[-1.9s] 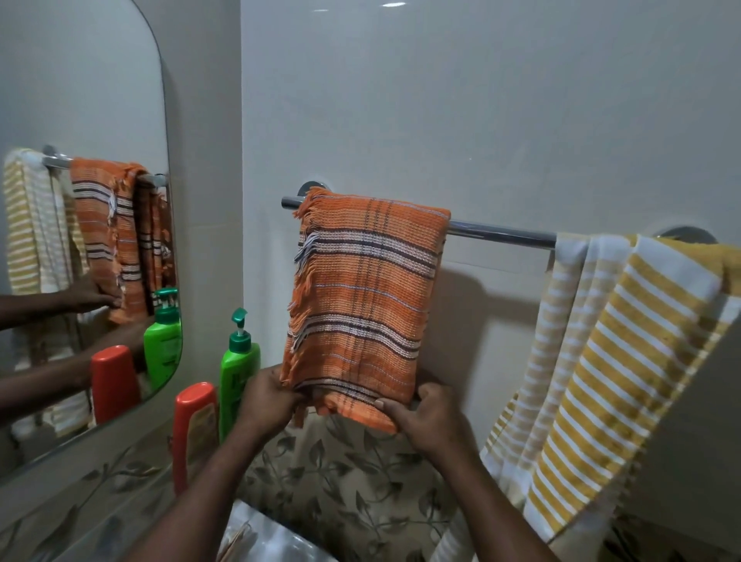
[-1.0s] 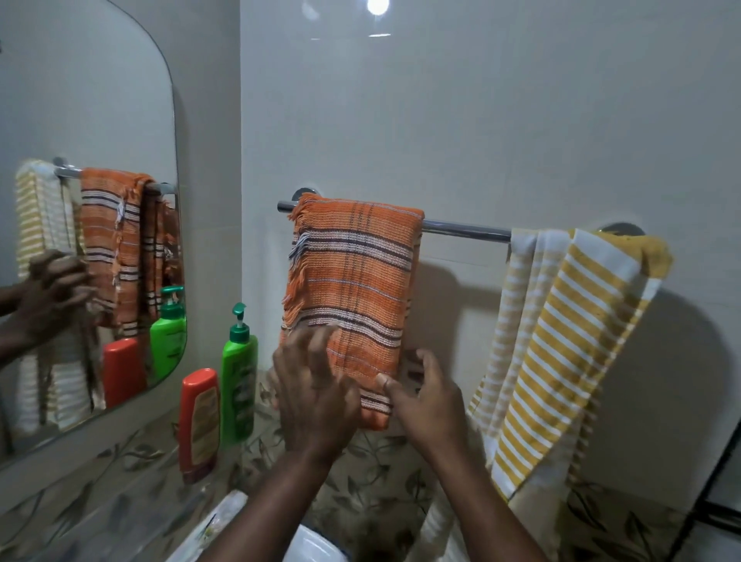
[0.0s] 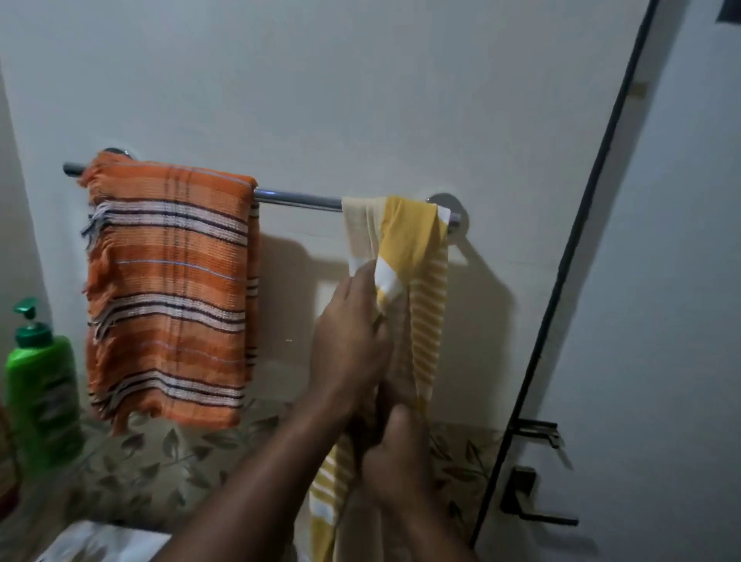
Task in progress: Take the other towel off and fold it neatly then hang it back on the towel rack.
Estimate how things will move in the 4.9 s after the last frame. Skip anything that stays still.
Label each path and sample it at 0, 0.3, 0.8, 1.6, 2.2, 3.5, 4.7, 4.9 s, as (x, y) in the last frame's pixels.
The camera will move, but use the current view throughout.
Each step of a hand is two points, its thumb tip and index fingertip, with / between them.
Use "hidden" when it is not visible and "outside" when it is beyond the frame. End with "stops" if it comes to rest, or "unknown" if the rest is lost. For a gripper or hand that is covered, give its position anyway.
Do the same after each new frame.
yellow and white striped towel: (391, 324) (382, 316) (325, 359) outside outside outside outside outside
left hand: (380, 312)/(378, 257) (363, 407)/(378, 382) outside/(326, 528) outside outside outside outside outside
right hand: (354, 413)/(357, 388) (393, 323)/(383, 344) outside outside outside outside outside outside

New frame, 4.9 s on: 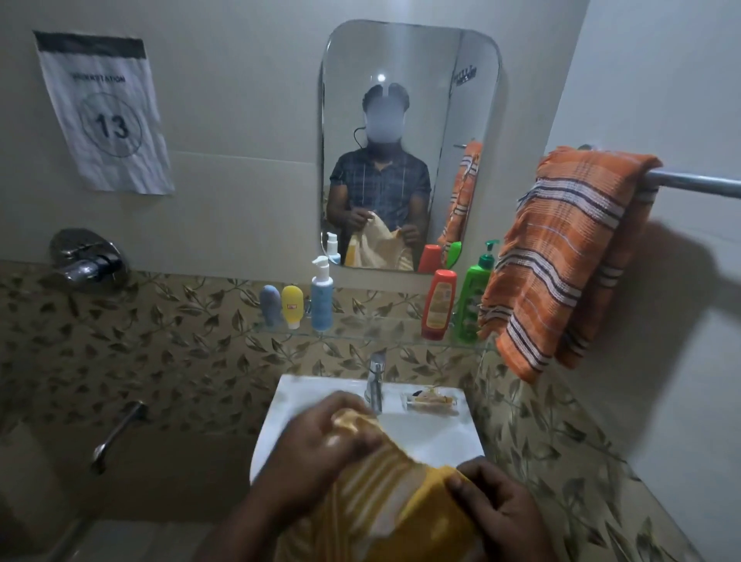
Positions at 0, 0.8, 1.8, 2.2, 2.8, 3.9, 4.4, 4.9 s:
yellow and white striped towel: (382, 504) (398, 467) (350, 525) (344, 547) (373, 557) outside outside outside
left hand: (376, 439)/(372, 415) (408, 452)/(406, 444) (353, 413)/(363, 416) (368, 415)/(372, 417) (371, 445)/(379, 451) (363, 547)/(362, 554) (361, 525)/(357, 535) (368, 491)/(374, 493)
right hand: (442, 474)/(451, 495) (388, 418)/(399, 431) (429, 420)/(423, 430) (426, 387)/(405, 391) (431, 386)/(432, 399) (355, 561)/(367, 523) (418, 452)/(433, 474) (345, 515)/(369, 475)

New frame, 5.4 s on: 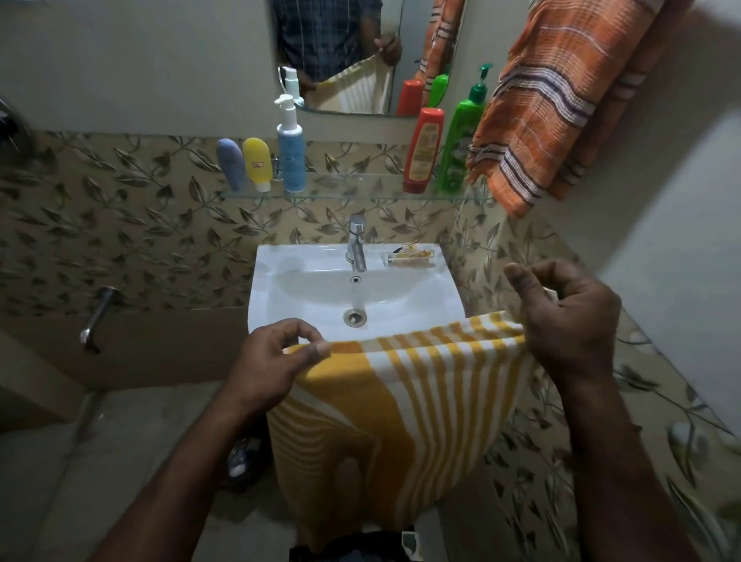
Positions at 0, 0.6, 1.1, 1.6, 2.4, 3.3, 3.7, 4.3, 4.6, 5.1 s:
yellow and white striped towel: (388, 423) (364, 425) (379, 423) (404, 366) (406, 298) (407, 332) (386, 388) (384, 422) (379, 445) (366, 443)
left hand: (331, 346)/(321, 347) (389, 314)/(388, 315) (378, 308)/(382, 322) (393, 262)/(397, 273) (435, 141)/(451, 144) (420, 185)/(431, 202) (401, 275)/(407, 284) (380, 309)/(384, 320) (395, 323)/(393, 331) (382, 352)/(374, 362)
right hand: (517, 259)/(519, 280) (380, 339)/(387, 336) (374, 336)/(386, 312) (437, 232)/(433, 233) (408, 138)/(442, 149) (422, 166)/(438, 197) (402, 286)/(422, 275) (426, 319)/(415, 315) (391, 341)/(407, 350) (385, 377)/(395, 355)

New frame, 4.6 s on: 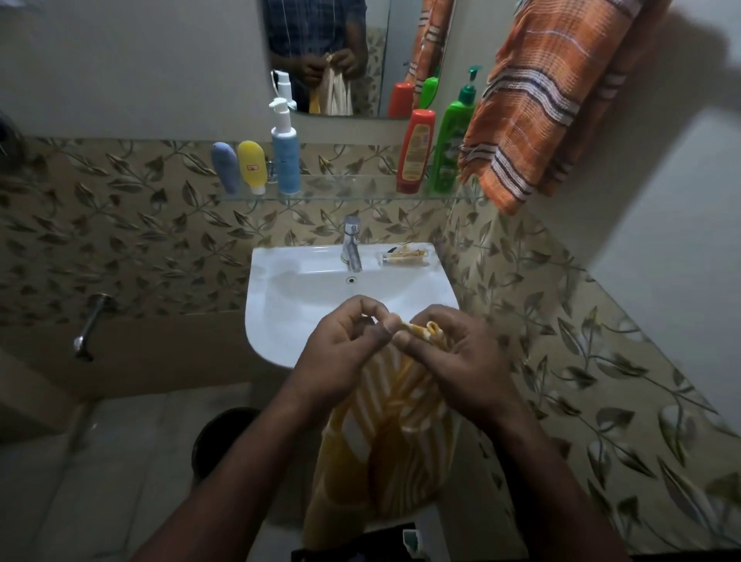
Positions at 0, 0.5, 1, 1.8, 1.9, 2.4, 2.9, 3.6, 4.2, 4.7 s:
yellow and white striped towel: (384, 435) (371, 435) (374, 430) (380, 396) (376, 403) (390, 410) (398, 468) (380, 472) (381, 480) (374, 475)
left hand: (396, 317)/(394, 325) (384, 346)/(376, 357) (373, 366)/(372, 380) (380, 351)/(381, 357) (385, 354)/(387, 358) (386, 376)/(386, 383) (400, 392)/(400, 409) (389, 413)/(387, 417) (390, 403)/(386, 409) (386, 392)/(388, 394)
right hand: (393, 335)/(409, 343) (388, 370)/(396, 349) (407, 345)/(415, 347) (401, 350)/(405, 346) (387, 359)/(394, 357) (407, 362)/(420, 365) (411, 381)/(420, 390) (420, 376)/(431, 381) (411, 388)/(418, 390) (382, 411)/(393, 403)

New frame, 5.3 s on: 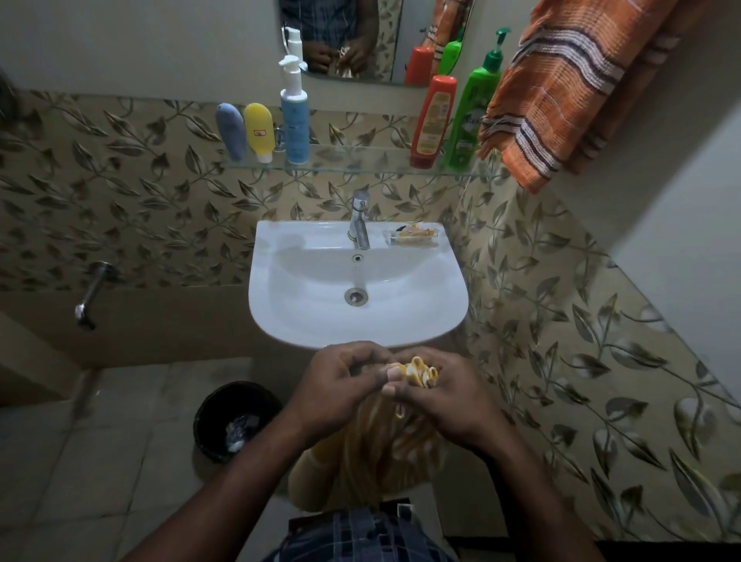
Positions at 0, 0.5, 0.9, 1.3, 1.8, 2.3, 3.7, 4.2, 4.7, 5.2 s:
yellow and white striped towel: (376, 440) (381, 422) (390, 420) (386, 435) (405, 413) (396, 438) (376, 446) (391, 448) (380, 436) (370, 443)
left hand: (396, 366)/(397, 368) (384, 351)/(385, 355) (395, 365)/(389, 370) (399, 356)/(399, 361) (387, 370)/(382, 380) (405, 371)/(401, 364) (373, 343)/(368, 357) (403, 355)/(413, 352) (401, 351)/(392, 356) (398, 351)/(388, 357)
right hand: (385, 387)/(391, 368) (422, 357)/(425, 340) (426, 349)/(430, 345) (400, 375)/(402, 348) (460, 346)/(454, 335) (411, 369)/(413, 361) (372, 379)/(388, 378) (482, 309)/(444, 326) (412, 332)/(422, 327) (411, 361)/(416, 336)

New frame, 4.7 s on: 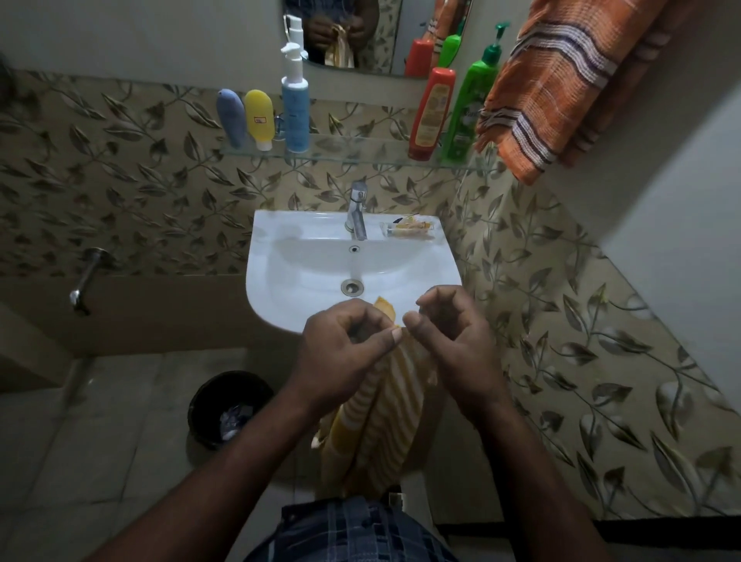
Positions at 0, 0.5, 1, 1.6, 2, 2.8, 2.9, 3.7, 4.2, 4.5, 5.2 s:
yellow and white striped towel: (376, 411) (366, 419) (364, 416) (372, 417) (370, 412) (370, 408) (369, 408) (382, 414) (371, 416) (367, 419) (362, 407)
left hand: (398, 331)/(389, 336) (395, 331)/(385, 337) (371, 315)/(373, 306) (386, 312)/(397, 308) (386, 313)/(402, 311) (381, 315)/(394, 313) (383, 317)/(395, 313) (400, 340)/(392, 348) (384, 337)/(377, 334) (380, 334)/(382, 340) (382, 336)/(375, 333)
right hand: (409, 313)/(419, 309) (407, 343)/(413, 319) (400, 343)/(400, 344) (401, 318)/(407, 317) (404, 312)/(417, 317) (401, 318)/(413, 321) (402, 316)/(414, 321) (414, 320)/(421, 327) (410, 332)/(406, 308) (406, 334)/(403, 311) (399, 306)/(394, 304)

